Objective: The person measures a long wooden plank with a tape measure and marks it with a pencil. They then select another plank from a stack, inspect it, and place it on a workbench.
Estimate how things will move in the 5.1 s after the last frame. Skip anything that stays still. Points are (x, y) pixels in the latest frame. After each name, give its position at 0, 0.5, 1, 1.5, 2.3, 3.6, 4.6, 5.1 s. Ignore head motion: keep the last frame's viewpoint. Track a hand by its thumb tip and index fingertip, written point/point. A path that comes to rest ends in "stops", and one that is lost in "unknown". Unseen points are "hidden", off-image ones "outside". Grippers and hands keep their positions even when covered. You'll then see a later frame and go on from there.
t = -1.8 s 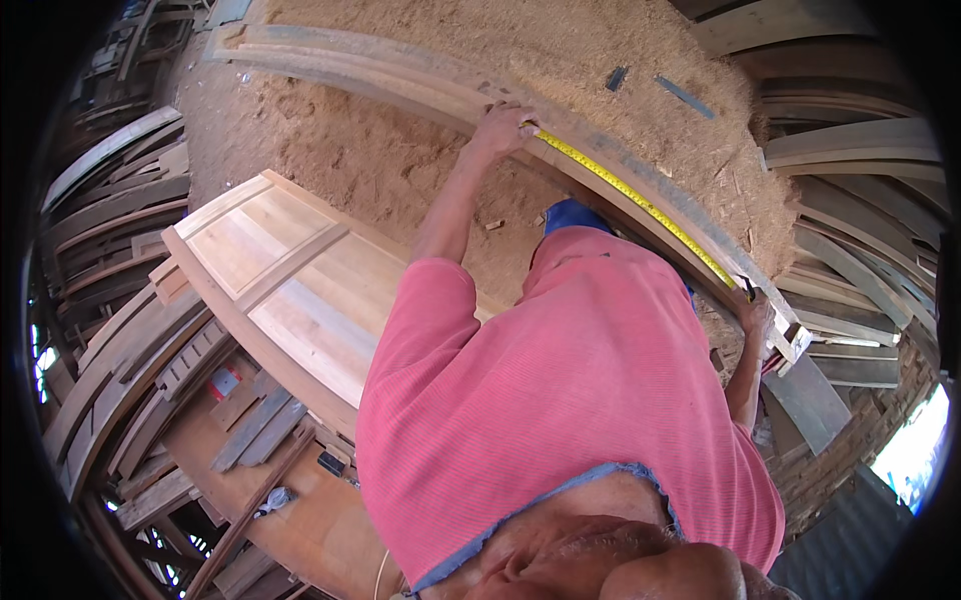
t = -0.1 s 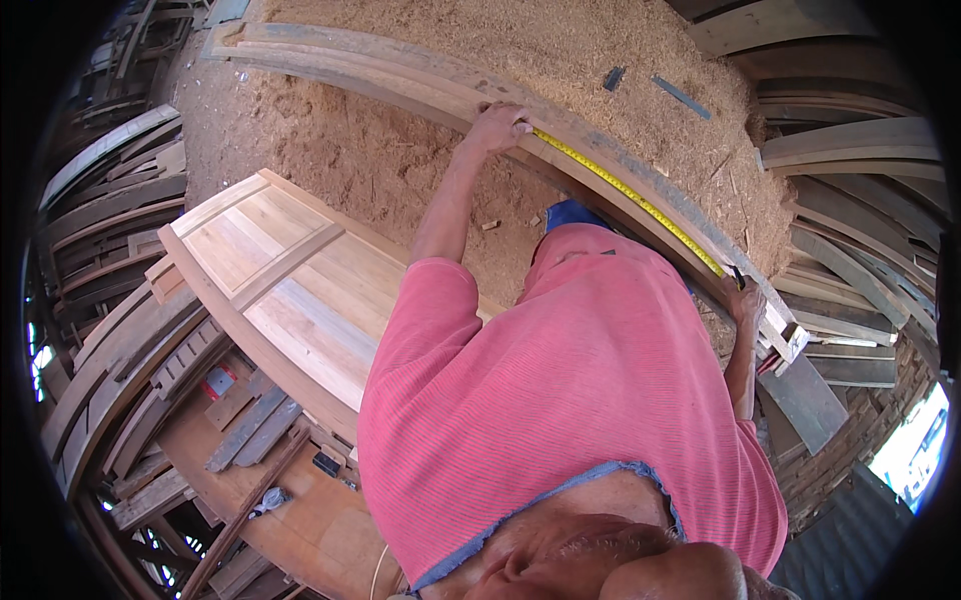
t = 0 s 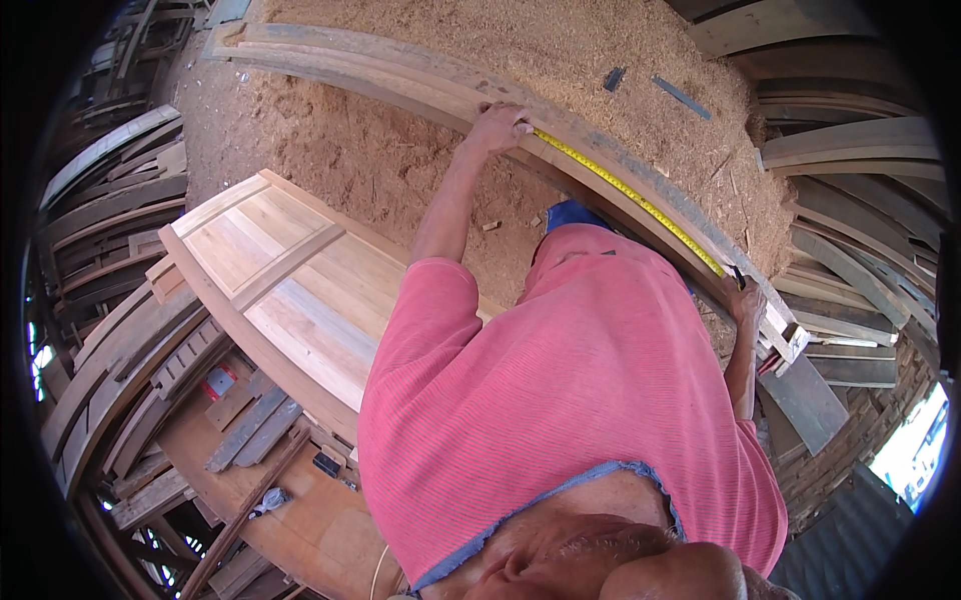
yellow tape measure: (737, 279) (734, 281) (762, 320) (759, 322) (767, 324) (744, 303) stops
left hand: (530, 128)/(525, 122) (517, 124)/(517, 117) (487, 114)/(489, 107) (473, 107)/(471, 101) (485, 116)/(484, 109) (527, 137)/(524, 132) (526, 138)/(524, 133) (514, 134)/(516, 125)
right hand: (724, 277)/(740, 281) (720, 276)/(737, 282) (756, 314)/(767, 317) (759, 318)/(772, 320) (760, 318)/(771, 317) (737, 309)/(750, 312) stops

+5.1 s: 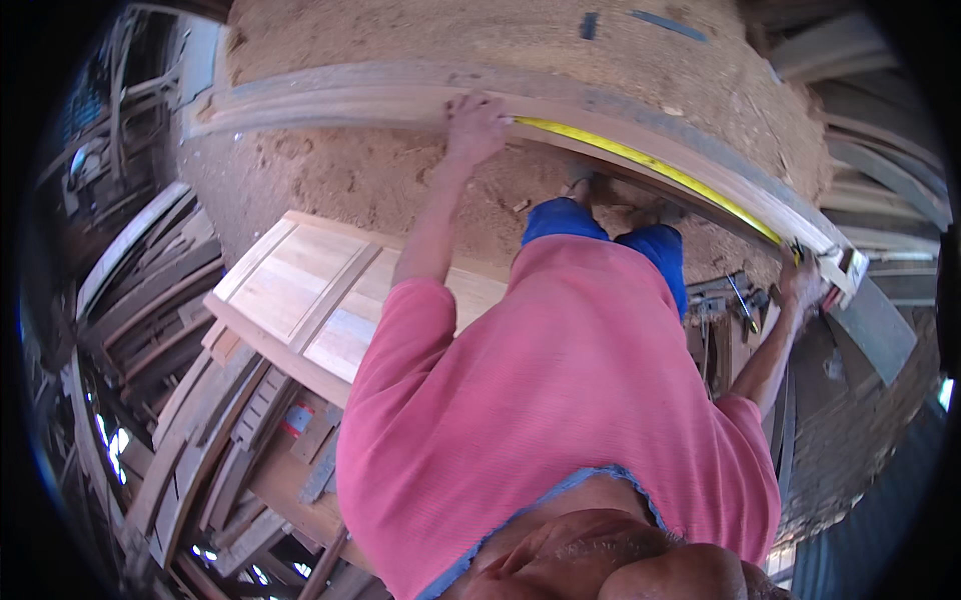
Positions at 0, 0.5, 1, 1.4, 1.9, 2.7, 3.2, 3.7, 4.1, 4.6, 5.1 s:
yellow tape measure: (796, 253) (839, 277) (821, 268) (822, 268) (841, 269) (653, 93) (643, 77) (635, 65) stops
metal try square: (643, 16) (643, 16) (643, 16) (643, 16) (643, 16) (643, 16) (643, 16) (643, 16) (650, 31) (606, 7) (636, 75)
dark pencil: hidden hidden hidden hidden hidden (664, 91) (656, 82) (620, 28) (607, 29) (602, 33) (656, 129)
left hand: (503, 121)/(501, 112) (463, 116)/(458, 111) (436, 114)/(430, 110) (441, 114)/(436, 112) (465, 122)/(461, 108) (493, 125)/(477, 88) (468, 134)/(471, 115) (466, 125)/(468, 117) (462, 131)/(466, 122) (467, 125)/(466, 121) (474, 126)/(481, 105)
right hand: (784, 245)/(802, 244) (823, 266)/(836, 266) (820, 265)/(834, 263) (820, 263)/(834, 261) (820, 257)/(832, 251) (651, 101)/(667, 97) (643, 89)/(662, 89) (605, 37)/(627, 42) (593, 38)/(611, 48) (586, 38)/(612, 29) (634, 109)/(641, 109)

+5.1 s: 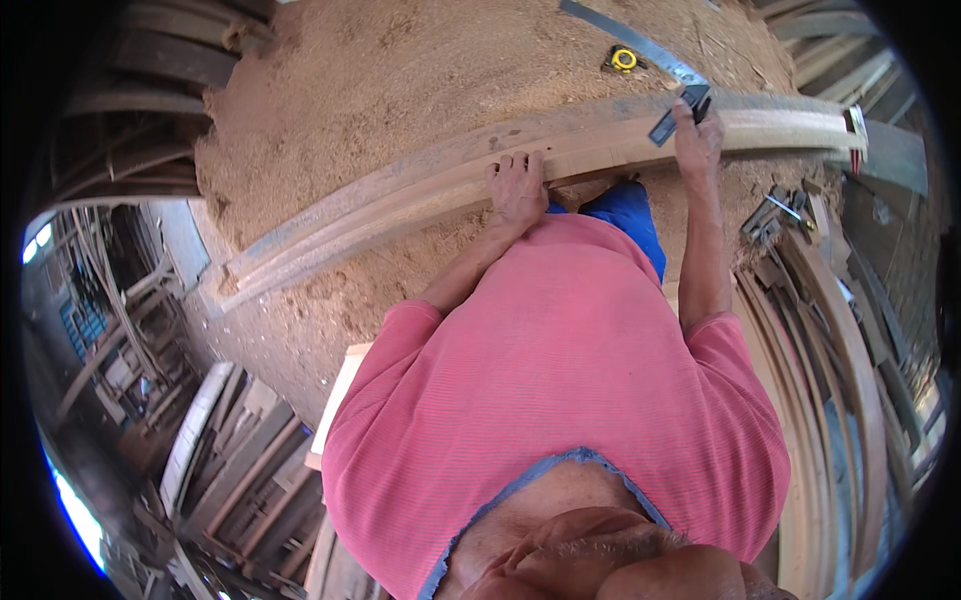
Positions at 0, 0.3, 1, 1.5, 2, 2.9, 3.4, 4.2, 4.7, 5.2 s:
metal try square: (679, 72) (619, 159) (597, 140) (601, 141) (601, 140) (600, 136) (599, 136) (597, 132) (597, 140) (669, 80)
dark pencil: (701, 109) (638, 191) (609, 165) (613, 167) (614, 168) (668, 186) (643, 188) (643, 180) (605, 188) (675, 124)
left hand: (539, 180)/(538, 158) (561, 181)/(554, 139) (575, 185)/(598, 162) (580, 188)/(601, 164) (578, 187)/(602, 165) (580, 188)/(601, 164) (580, 189)/(601, 164) (581, 188)/(601, 165) (566, 191)/(572, 152) (526, 187)/(517, 158)
right hand: (678, 101)/(679, 98) (615, 189)/(613, 188) (586, 166)/(584, 165) (590, 167)/(588, 166) (591, 168)/(588, 165) (653, 178)/(653, 174) (634, 178)/(633, 170) (631, 173)/(626, 164) (605, 170)/(591, 171) (675, 103)/(658, 107)

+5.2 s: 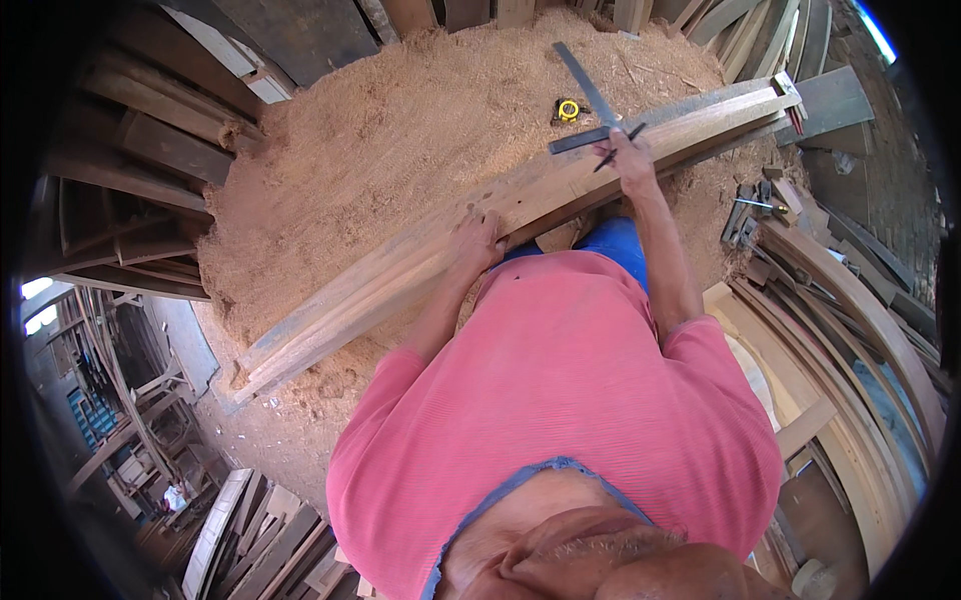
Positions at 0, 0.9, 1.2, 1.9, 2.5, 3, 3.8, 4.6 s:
metal try square: (602, 109) (519, 94) stops
dark pencil: (620, 147) (749, 116) (759, 120) (753, 124) (673, 84) (597, 111) (642, 58) (702, 123)
long wooden plank: (503, 213) (503, 213) (531, 185) (513, 197) (478, 162) (442, 213) outside hidden
left hand: (507, 242)/(494, 218) (513, 246)/(472, 277) (441, 274)/(447, 280) (449, 278)/(437, 273) (383, 299)/(349, 278) (336, 486)/(184, 433) unknown
right hand: (614, 128)/(601, 137) (731, 113)/(753, 128) (740, 111)/(743, 128) (738, 119)/(735, 125) (677, 47)/(672, 54) (605, 70)/(582, 72) (635, 22)/(631, 33) (702, 127)/(718, 124)

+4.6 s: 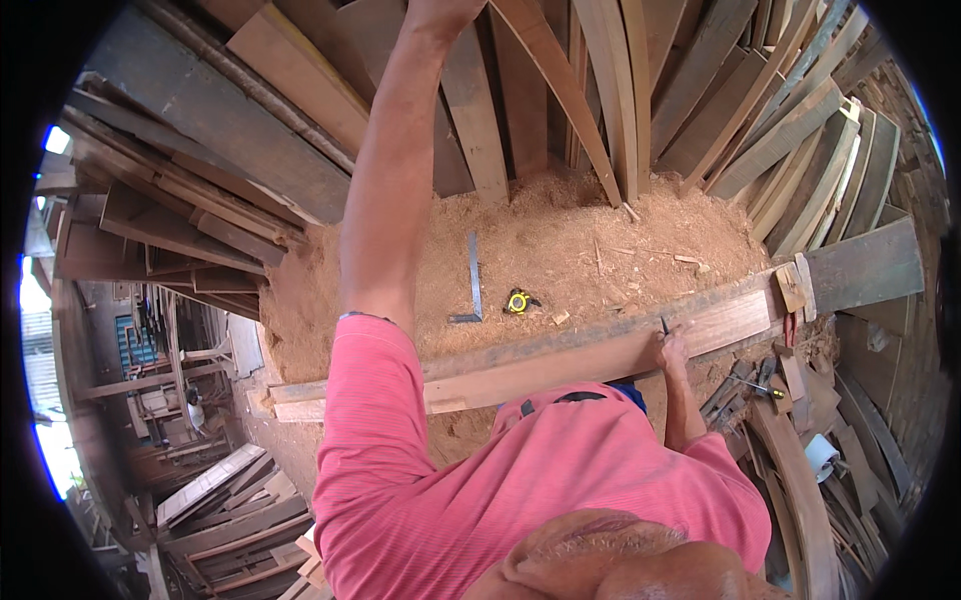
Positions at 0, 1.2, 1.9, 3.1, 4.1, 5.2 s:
dark pencil: (664, 325) (607, 380) (604, 453) hidden (604, 459) outside
long wooden plank: (548, 67) (533, 246) stops
long reddish wooden plank: (541, 367) (532, 366) (530, 355) (494, 351) (735, 388) (735, 388)
left hand: outside (509, 390)/(515, 356) (509, 394)/(512, 344) (488, 366)/(502, 344) (558, 410)/(579, 398) (652, 461)/(662, 451)
right hand: (658, 333)/(688, 324) (599, 387)/(628, 368) (597, 450)/(597, 454) (595, 424)/(595, 430) (602, 451)/(593, 449) outside

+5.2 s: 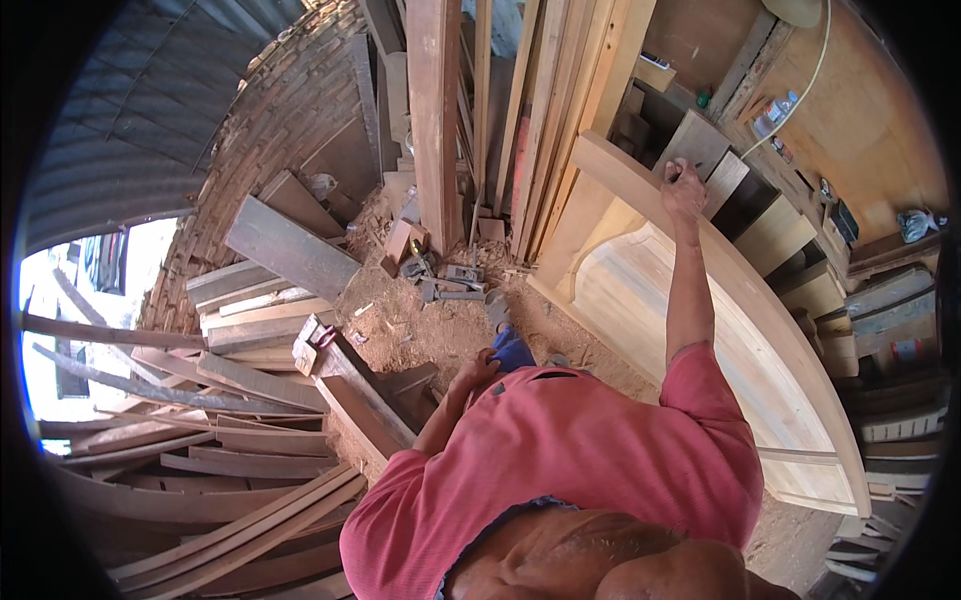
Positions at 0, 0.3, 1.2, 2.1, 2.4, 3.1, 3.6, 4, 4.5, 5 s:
dark pencil: (671, 171) (680, 187) (683, 196) (684, 199) hidden hidden hidden hidden hidden hidden
knotty yellow pine plank: (583, 97) (583, 97) (583, 97) (583, 97) (583, 97) (583, 97) (583, 97) (603, 128) (590, 120) (598, 19)
pale wooden plank: (544, 97) (544, 97) (544, 97) (552, 79) (544, 94) (533, 108) (533, 107) (531, 114) (540, 112) (511, 49)
left hand: (498, 362)/(493, 351) (490, 316)/(488, 308) (525, 247)/(532, 232) (594, 5)/outside (597, 9)/outside (602, 8)/outside (603, 10)/outside (603, 11)/outside (598, 15)/outside outside
right hand: (669, 165)/(678, 162) (673, 177)/(682, 179) (680, 190)/(687, 191) (682, 192)/(688, 194) (678, 180)/(692, 184) (648, 39)/(664, 28) (626, 10)/(651, 6) (624, 10)/(647, 8) (579, 16)/(630, 9) (537, 33)/(608, 19)

